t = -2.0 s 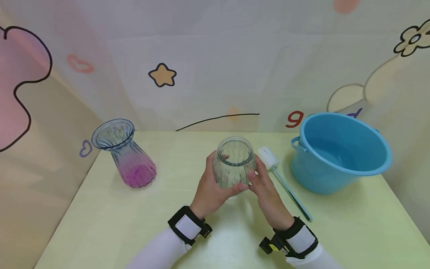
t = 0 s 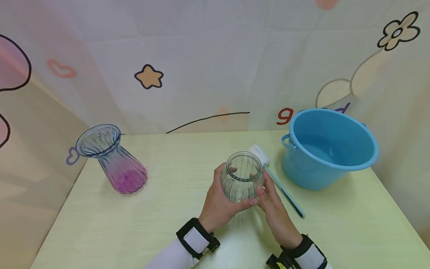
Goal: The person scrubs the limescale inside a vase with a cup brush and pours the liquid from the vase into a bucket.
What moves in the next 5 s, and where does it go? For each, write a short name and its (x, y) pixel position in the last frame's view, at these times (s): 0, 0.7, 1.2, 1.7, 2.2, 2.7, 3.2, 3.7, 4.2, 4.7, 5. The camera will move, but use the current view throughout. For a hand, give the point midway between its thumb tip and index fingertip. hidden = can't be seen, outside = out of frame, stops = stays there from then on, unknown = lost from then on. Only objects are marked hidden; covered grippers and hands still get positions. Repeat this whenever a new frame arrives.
blue cup brush with white sponge head: (275, 179) (275, 179) (275, 179) (275, 179) (275, 179) (275, 179) (275, 179) (275, 177) (281, 173) (292, 176) (302, 184)
right hand: (259, 171) (260, 173) (259, 174) (259, 175) (273, 176) (286, 185) (288, 195) (290, 198) (297, 187) (313, 173) (321, 164)

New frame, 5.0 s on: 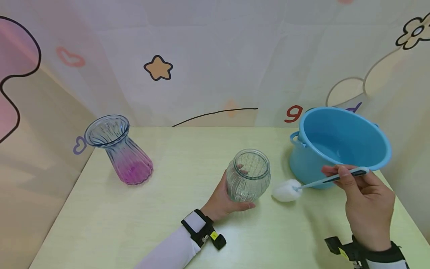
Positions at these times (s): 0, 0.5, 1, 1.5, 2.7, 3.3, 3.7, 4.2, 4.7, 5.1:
blue cup brush with white sponge head: (314, 184) (334, 178) (339, 161) (320, 153) (271, 154) (263, 159) (262, 160) (257, 161) (253, 163) (250, 169)
right hand: (332, 164) (359, 146) (410, 142) (415, 141) (313, 137) (291, 142) (291, 143) (280, 144) (265, 150) (258, 159)

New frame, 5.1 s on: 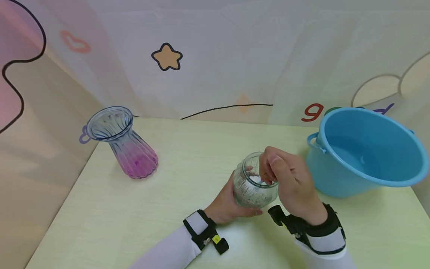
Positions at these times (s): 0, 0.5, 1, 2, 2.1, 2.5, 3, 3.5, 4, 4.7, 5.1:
blue cup brush with white sponge head: (263, 181) (261, 183) (266, 176) (281, 176) (281, 176) (274, 178) (263, 180) (260, 184) (259, 184) (272, 177) (278, 175)
right hand: (271, 166) (265, 167) (282, 159) (323, 171) (323, 170) (305, 165) (279, 163) (262, 168) (267, 168) (297, 162) (316, 164)

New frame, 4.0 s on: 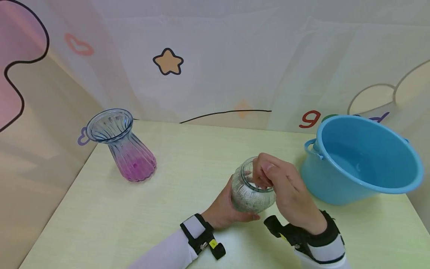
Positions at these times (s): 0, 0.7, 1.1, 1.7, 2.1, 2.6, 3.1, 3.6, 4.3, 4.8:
blue cup brush with white sponge head: (257, 188) (270, 180) (276, 179) (271, 180) (265, 181) (259, 184) (264, 181) (280, 176) (275, 176) (271, 180)
right hand: (265, 172) (294, 166) (313, 168) (298, 165) (281, 163) (260, 159) (273, 160) (305, 163) (290, 150) (284, 160)

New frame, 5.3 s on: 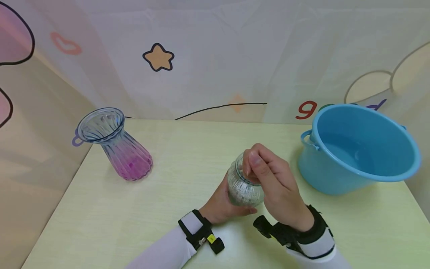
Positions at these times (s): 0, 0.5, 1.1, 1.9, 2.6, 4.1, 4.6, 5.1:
blue cup brush with white sponge head: (251, 185) (249, 188) (263, 178) (268, 177) (260, 179) (255, 181) (261, 179) (265, 179)
right hand: (250, 163) (245, 167) (269, 157) (274, 158) (260, 157) (250, 158) (264, 164) (272, 169)

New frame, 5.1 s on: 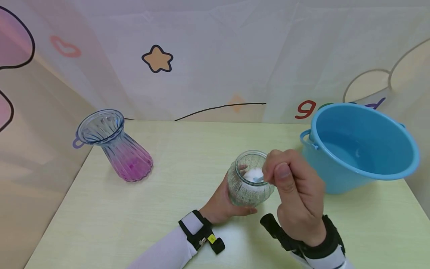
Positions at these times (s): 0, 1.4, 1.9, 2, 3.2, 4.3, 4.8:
blue cup brush with white sponge head: (263, 179) (247, 185) (254, 177) (258, 175) (258, 176) (248, 182) (257, 176)
right hand: (271, 169) (242, 165) (254, 161) (261, 160) (264, 161) (246, 165) (264, 166)

